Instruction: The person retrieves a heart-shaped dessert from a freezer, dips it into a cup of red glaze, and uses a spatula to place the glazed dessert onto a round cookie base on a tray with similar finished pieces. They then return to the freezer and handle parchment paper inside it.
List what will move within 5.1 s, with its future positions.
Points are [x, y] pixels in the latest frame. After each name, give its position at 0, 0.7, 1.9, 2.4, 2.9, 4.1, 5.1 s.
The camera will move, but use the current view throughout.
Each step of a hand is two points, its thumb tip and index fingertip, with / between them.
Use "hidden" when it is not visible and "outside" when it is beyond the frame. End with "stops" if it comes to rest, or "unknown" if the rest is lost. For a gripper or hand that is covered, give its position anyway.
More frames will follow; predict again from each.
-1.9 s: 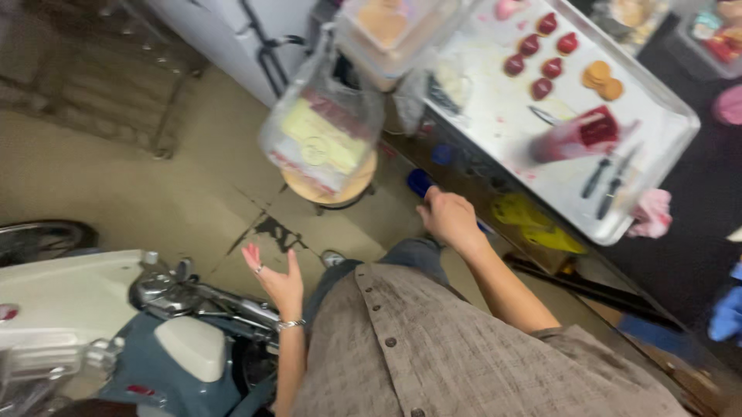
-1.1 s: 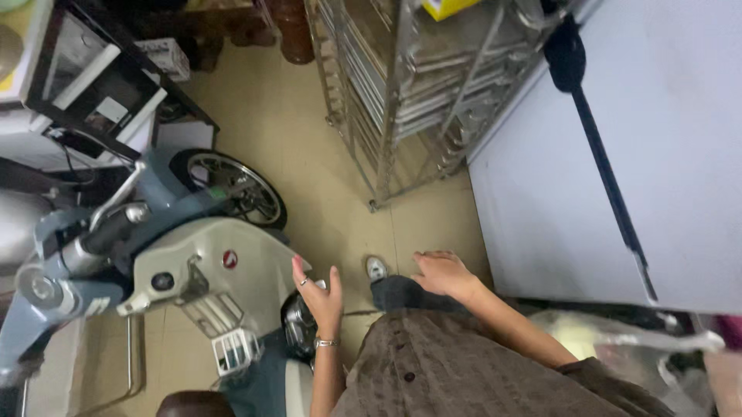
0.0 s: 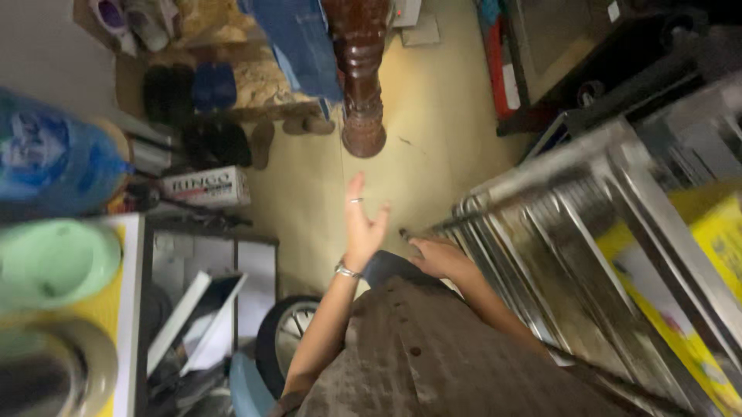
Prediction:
left hand: [385, 203]/[360, 173] [447, 81]/[449, 81] outside unknown
right hand: [413, 259]/[412, 239] [449, 184]/[461, 180] outside outside outside outside outside

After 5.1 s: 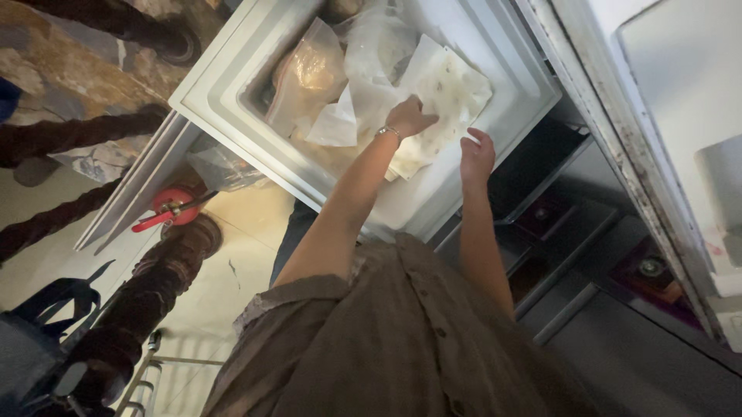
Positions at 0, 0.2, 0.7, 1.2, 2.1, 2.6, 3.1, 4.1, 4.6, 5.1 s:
white silicone dessert mold: [441, 102] [435, 103] [343, 146] [243, 145] [246, 152] [254, 162] [256, 153] [253, 138] [244, 118] [246, 110]
white parchment paper sheet: [354, 110] [354, 110] [356, 113] [359, 117] [286, 129] [259, 120] [271, 118] [301, 138] [298, 129] [263, 124]
left hand: [461, 109]/[431, 88] [469, 128]/[455, 94] [328, 171]/[332, 134] [225, 156]/[224, 129] [197, 85]/[191, 60] [198, 67]/[190, 44] [198, 59]/[188, 50] [210, 54]/[201, 43] [229, 76]/[213, 56] [221, 113]/[218, 120]
right hand: [458, 106]/[469, 90] [465, 102]/[475, 88] [392, 94]/[375, 62] [350, 87]/[351, 83] [202, 26]/[230, 67] [175, 80]/[171, 72] [180, 60]/[201, 48] [214, 70]/[233, 56] [258, 49]/[250, 53] [214, 13]/[230, 15]

